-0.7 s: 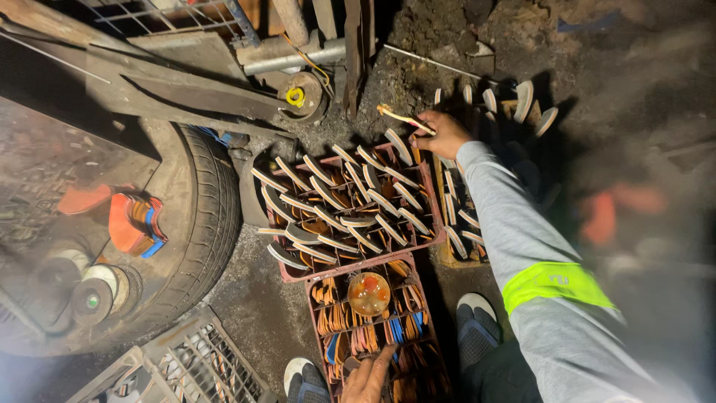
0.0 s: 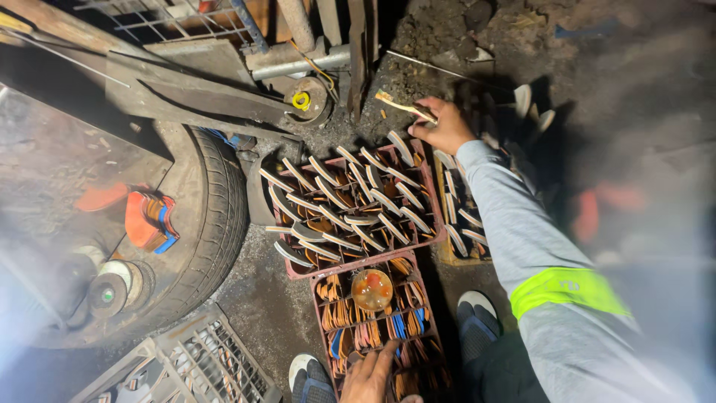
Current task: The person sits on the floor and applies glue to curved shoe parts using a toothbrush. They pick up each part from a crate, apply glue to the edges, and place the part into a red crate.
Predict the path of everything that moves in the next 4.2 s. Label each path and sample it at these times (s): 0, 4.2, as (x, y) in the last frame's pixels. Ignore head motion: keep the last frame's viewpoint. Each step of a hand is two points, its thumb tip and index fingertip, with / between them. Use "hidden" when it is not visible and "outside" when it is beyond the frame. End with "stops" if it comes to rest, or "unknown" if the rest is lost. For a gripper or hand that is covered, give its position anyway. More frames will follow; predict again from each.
left hand: (415, 394)/(390, 337) (162, 358)/(73, 345)

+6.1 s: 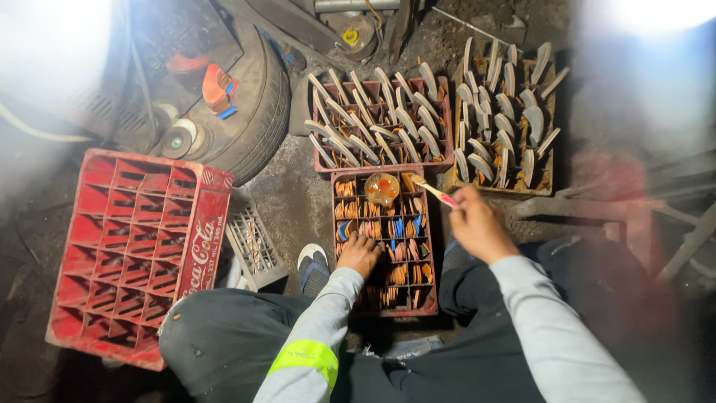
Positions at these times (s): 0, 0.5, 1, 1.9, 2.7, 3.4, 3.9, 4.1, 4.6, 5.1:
toothbrush with red and cream handle: (436, 193) (401, 185) (396, 190) (377, 221) (397, 193) (382, 201) (368, 226) (386, 203) (401, 189) (404, 189)
orange curved shoe part: (362, 229) (358, 218) (337, 229) (349, 212) (352, 206) (342, 201) (348, 201) (350, 206) (349, 201) (337, 197)
left hand: (372, 254)/(377, 246) (357, 236)/(355, 227) (325, 236)/(330, 228) (331, 228)/(344, 210) (335, 224)/(343, 204) (325, 219)/(335, 199) (325, 218)/(339, 205) (330, 220)/(342, 205) (331, 218)/(341, 202) (327, 217)/(331, 194)
right hand: (458, 207)/(457, 201) (418, 192)/(412, 185) (416, 193)/(407, 186) (403, 229)/(396, 220) (408, 206)/(402, 200) (400, 212)/(394, 208) (392, 232)/(382, 223) (406, 211)/(398, 205) (412, 204)/(408, 197) (414, 205)/(412, 200)

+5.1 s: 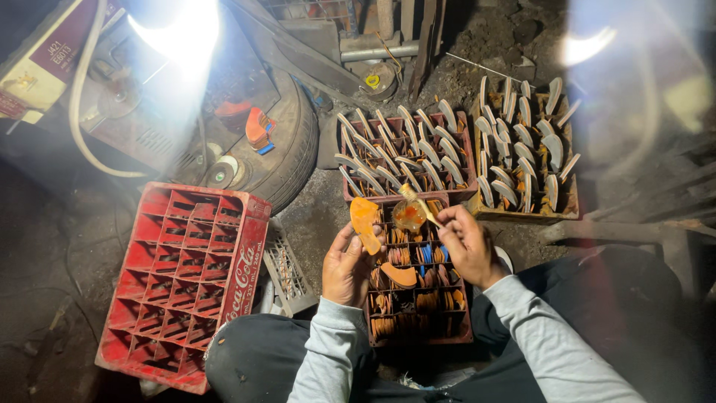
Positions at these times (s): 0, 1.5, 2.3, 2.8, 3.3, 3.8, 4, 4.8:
toothbrush with red and cream handle: (427, 213) (413, 220) (420, 230) (410, 243) (413, 238) (401, 257) (407, 238) (407, 244)
orange curved shoe part: (365, 223) (358, 249) (362, 250) (367, 254) (372, 249) (370, 249) (368, 251) (365, 252)
left hand: (357, 241)/(359, 220) (355, 272)/(346, 245) (364, 269)/(353, 242) (372, 269)/(360, 242) (369, 269)/(359, 242) (372, 267)/(360, 241) stops
right hand: (438, 227)/(435, 224) (431, 221)/(421, 213) (440, 240)/(433, 237) (429, 251)/(424, 244) (426, 248)/(423, 243) (423, 251)/(420, 247) (420, 251)/(416, 248) (426, 249)/(424, 242)

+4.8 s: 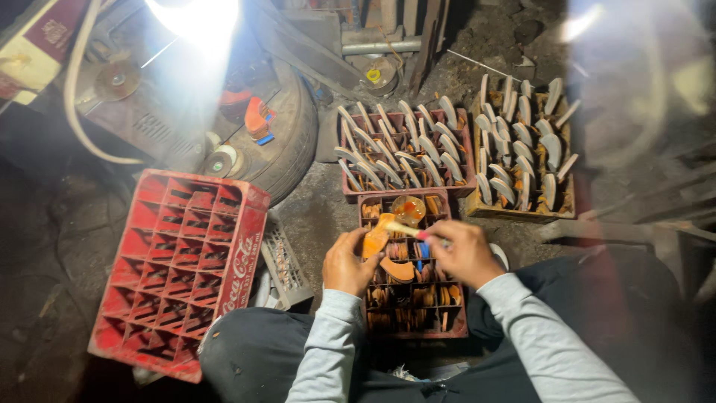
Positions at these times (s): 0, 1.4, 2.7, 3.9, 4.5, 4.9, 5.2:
toothbrush with red and cream handle: (415, 233) (408, 207) (421, 208) (443, 192) (499, 171) (462, 187) (440, 197)
red Coca-Cola crate: (179, 274) (179, 274) (179, 274) (179, 274) (179, 274) (165, 268) (165, 275)
orange curved shoe part: (376, 237) (394, 265) (138, 175) (156, 197) hidden hidden hidden
left hand: (382, 254)/(368, 230) (397, 279)/(398, 249) (146, 175)/(137, 173) (283, 226)/(278, 225) (261, 282)/(232, 269) (206, 317)/(184, 313) (207, 328)/(178, 317)
right hand: (434, 238)/(431, 231) (412, 237)/(406, 221) (425, 230)/(423, 208) (445, 210)/(448, 191) (499, 190)/(502, 177) (467, 206)/(465, 188) (447, 219)/(446, 199)

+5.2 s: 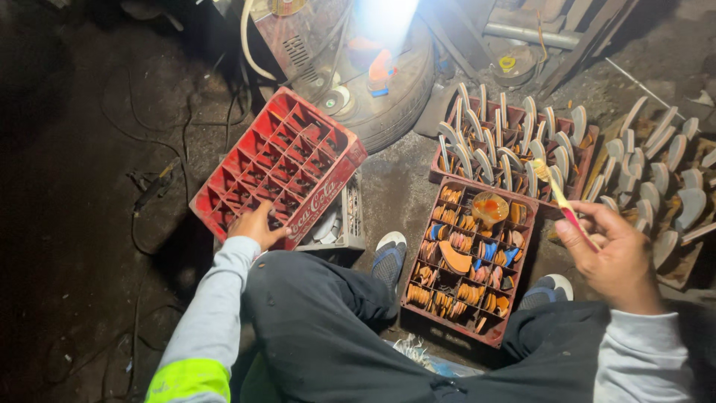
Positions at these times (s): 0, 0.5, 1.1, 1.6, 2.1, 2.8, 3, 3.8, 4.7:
toothbrush with red and cream handle: (563, 204) (528, 213) (532, 216) (527, 209) (461, 219) (425, 225) (424, 232) (430, 234) (532, 194)
white-grey curved shoe part: hidden hidden hidden hidden (382, 261) (396, 239) (386, 239) (322, 289) (271, 286)
left hand: (290, 232)/(272, 213) (314, 239)/(308, 232) (354, 222)/(346, 221) (348, 219)/(342, 221) (346, 245)/(360, 252) (419, 289)/(397, 254) (405, 287)/(385, 254) (304, 337)/(308, 303) (259, 304)/(270, 300)
right hand: (561, 228)/(568, 209) (526, 233)/(531, 212) (534, 236)/(540, 217) (528, 230)/(533, 210) (453, 258)/(453, 223) (411, 259)/(416, 235) (399, 261)/(405, 242) (423, 261)/(420, 256) (541, 217)/(541, 212)

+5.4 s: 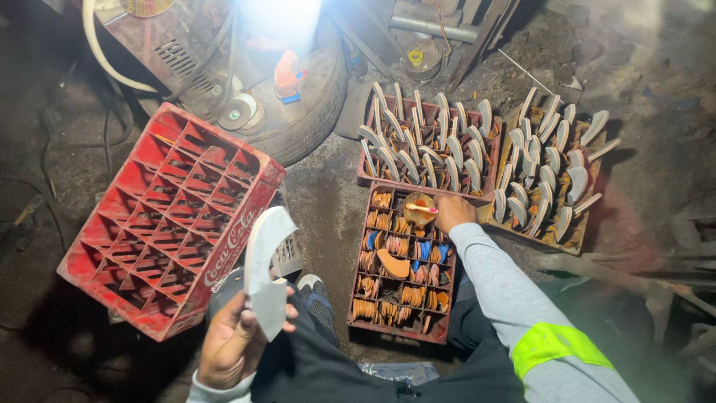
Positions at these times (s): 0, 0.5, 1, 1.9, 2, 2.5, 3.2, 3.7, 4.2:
toothbrush with red and cream handle: (425, 208) (444, 193) (412, 214) (432, 197) (414, 203) (408, 198) (405, 204) (401, 209) (394, 220)
white-grey curved shoe part: (263, 269) (333, 240) (377, 225) (380, 218) (383, 221) (384, 221) (366, 213) (373, 218) (373, 222)
left hand: (248, 315)/(271, 282) (318, 260)/(338, 245) (360, 239)/(383, 230) (364, 237)/(384, 224) (367, 237)/(387, 225) (370, 238)/(389, 226) (353, 231)/(373, 217) (350, 228)/(376, 224) (347, 229)/(374, 228)
right hand: (442, 213)/(436, 205) (464, 195)/(458, 201) (435, 226)/(431, 220) (435, 219)/(435, 215) (429, 220)/(428, 217) (422, 216)/(421, 212) (424, 218)/(423, 213) (416, 224)/(414, 215) (418, 230)/(414, 222)

